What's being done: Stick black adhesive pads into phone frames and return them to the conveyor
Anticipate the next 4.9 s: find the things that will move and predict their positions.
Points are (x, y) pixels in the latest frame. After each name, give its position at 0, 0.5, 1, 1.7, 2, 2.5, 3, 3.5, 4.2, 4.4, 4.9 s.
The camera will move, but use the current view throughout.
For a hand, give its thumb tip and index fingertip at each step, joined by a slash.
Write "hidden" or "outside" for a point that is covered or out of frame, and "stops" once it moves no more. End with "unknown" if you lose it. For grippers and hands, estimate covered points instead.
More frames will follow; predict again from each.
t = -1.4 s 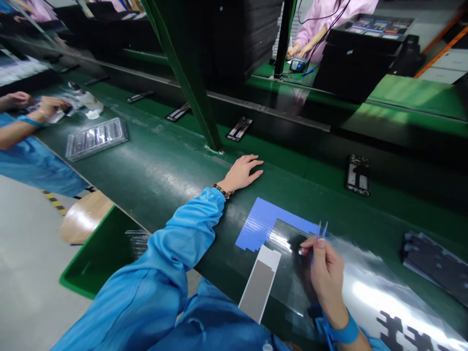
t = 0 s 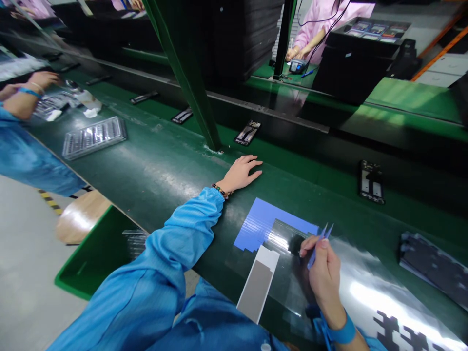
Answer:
blue tweezers: (320, 246) (320, 241) (321, 248) (319, 245) (335, 230) (371, 241) (401, 298) (312, 278) (273, 260) (292, 261) (343, 263)
black phone frame: (248, 133) (248, 133) (248, 133) (264, 135) (270, 132) (297, 235) (297, 279) (296, 271) (296, 271) (296, 271) (299, 275)
left hand: (260, 172)/(261, 163) (260, 172)/(262, 163) (260, 172)/(261, 163) (265, 150)/(255, 134) (271, 139)/(263, 129) (302, 211)/(298, 190) (294, 260)/(298, 241) (251, 323)/(261, 287) (239, 330)/(255, 289) (239, 328)/(254, 288) (301, 252)/(309, 239)
right hand: (322, 241)/(305, 251) (315, 241)/(304, 252) (325, 242)/(306, 250) (325, 238)/(302, 243) (332, 233)/(333, 216) (379, 242)/(386, 220) (410, 278)/(374, 254) (298, 268)/(293, 255) (260, 254)/(270, 261) (282, 255)/(294, 263) (331, 252)/(347, 264)

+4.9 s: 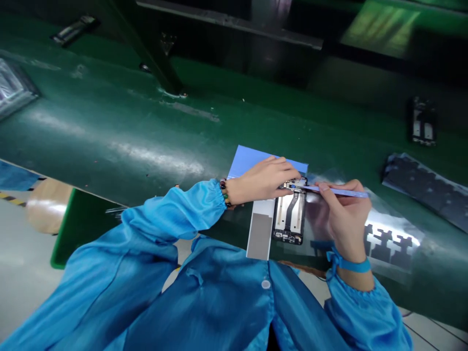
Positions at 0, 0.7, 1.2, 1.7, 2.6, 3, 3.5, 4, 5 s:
blue tweezers: (333, 191) (331, 189) (332, 187) (332, 188) (389, 227) (438, 255) (424, 259) (414, 245) (340, 218)
black phone frame: (290, 211) (290, 209) (290, 211) (289, 212) (289, 209) (285, 208) (285, 198) (285, 198) (290, 212)
black adhesive pad: (369, 239) (369, 239) (369, 239) (369, 239) (369, 239) (369, 239) (369, 239) (352, 215) (297, 198)
left hand: (291, 191)/(299, 178) (291, 192)/(293, 187) (292, 192)/(291, 190) (292, 193)/(288, 191) (289, 190)/(287, 189) (286, 195)/(286, 191) (343, 275)/(351, 249) (311, 210)/(318, 199) (288, 192)/(296, 181)
right hand: (321, 183)/(336, 191) (317, 183)/(330, 189) (318, 181)/(331, 187) (317, 182)/(331, 189) (395, 222)/(386, 222) (422, 244)/(431, 250) (399, 243)/(419, 254) (391, 231)/(407, 242) (324, 204)/(337, 216)

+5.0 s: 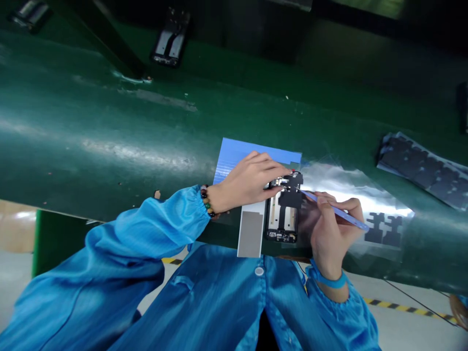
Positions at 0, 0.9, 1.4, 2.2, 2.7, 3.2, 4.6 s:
blue tweezers: (336, 211) (337, 209) (301, 229) (297, 225) (319, 246) (313, 245) (313, 257)
black phone frame: (284, 207) (284, 206) (283, 204) (283, 204) (283, 204) (283, 206) (308, 66)
black adhesive pad: (291, 192) (289, 192) (289, 193) (289, 193) (289, 193) (289, 194) (313, 56)
white and grey sticker strip: (252, 230) (252, 230) (252, 230) (252, 230) (251, 223) (253, 213) (253, 213)
left hand: (282, 186)/(289, 174) (280, 186)/(290, 180) (253, 221)/(257, 214) (252, 228)/(257, 218) (259, 233)/(262, 226) (270, 239)/(269, 239) (281, 98)/(289, 91)
right hand: (319, 197)/(333, 209) (325, 196)/(337, 208) (284, 222)/(296, 230) (279, 221)/(290, 226) (300, 238)/(315, 247) (296, 238)/(308, 247) (293, 234)/(287, 232)

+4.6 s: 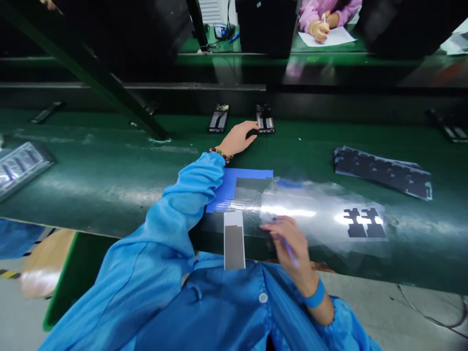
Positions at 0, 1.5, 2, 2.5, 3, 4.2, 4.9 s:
blue tweezers: (289, 250) (258, 214) (286, 217) (299, 221) (332, 199) (263, 200) (300, 188)
black phone frame: (219, 118) (219, 118) (237, 114) (243, 137) (272, 208) (261, 204) (272, 211)
white and grey sticker strip: (234, 241) (245, 210) stops
left hand: (255, 137)/(260, 132) (210, 165)/(213, 155) (247, 125)/(233, 112) (247, 120)/(247, 127) (278, 196)/(282, 183) (226, 231)/(227, 225) (269, 197)/(273, 189)
right hand: (272, 233)/(264, 229) (251, 220)/(248, 209) (281, 215)/(279, 202) (298, 219)/(288, 207) (332, 193)/(330, 196) (253, 199)/(267, 202) (287, 186)/(302, 190)

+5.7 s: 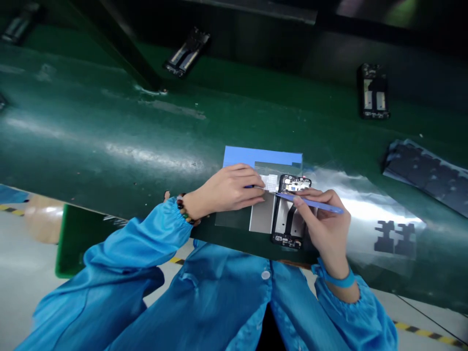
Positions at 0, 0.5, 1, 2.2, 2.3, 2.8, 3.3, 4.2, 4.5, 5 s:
blue tweezers: (310, 203) (305, 199) (323, 204) (380, 252) (409, 260) (438, 267) (391, 240) (340, 215) (339, 215) (363, 223)
black adhesive pad: (385, 236) (385, 236) (385, 236) (385, 236) (385, 236) (385, 236) (337, 214) (297, 198) stops
left hand: (264, 197)/(263, 193) (261, 196)/(265, 194) (260, 195)/(266, 194) (296, 253)/(292, 246) (314, 256)/(314, 248) (346, 277)/(363, 251) (292, 193)/(304, 182) (285, 189)/(299, 178) (287, 191)/(297, 180) (284, 230)/(301, 213)
right hand: (296, 199)/(309, 205) (293, 195)/(304, 200) (308, 201)/(322, 207) (382, 242)/(384, 248) (400, 250)/(400, 254) (422, 254)/(440, 269) (379, 231)/(394, 244) (324, 203)/(340, 216) (323, 202)/(338, 216) (352, 207)/(364, 220)

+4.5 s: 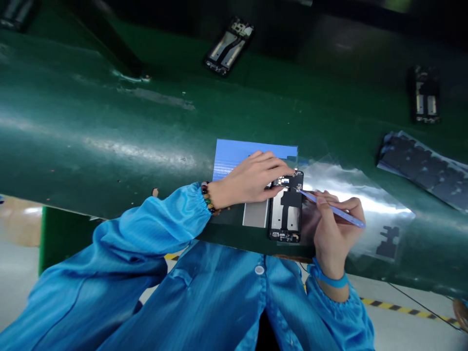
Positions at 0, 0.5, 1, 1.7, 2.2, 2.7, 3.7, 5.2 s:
blue tweezers: (333, 209) (356, 215) (378, 219) (382, 219) (375, 217) (384, 216) (272, 212) (337, 195)
black phone frame: (286, 207) (288, 208) (303, 231) (350, 54) (348, 75) stops
black phone frame: (228, 46) (228, 46) (228, 46) (228, 46) (256, 48) (266, 107) (289, 199) (289, 217)
black adhesive pad: (292, 192) (293, 193) (313, 216) (355, 48) (353, 66) stops
left hand: (281, 185)/(292, 174) (279, 225)/(296, 208) (289, 254)/(289, 255) (304, 81)/(316, 71) (269, 68)/(257, 46) (295, 77)/(274, 90) (256, 176)/(266, 161) (288, 201)/(295, 187)
right hand: (318, 196)/(333, 210) (346, 200)/(358, 213) (370, 203)/(374, 216) (380, 206)/(379, 218) (373, 204)/(371, 214) (386, 207)/(376, 209) (258, 210)/(272, 215) (317, 189)/(334, 197)

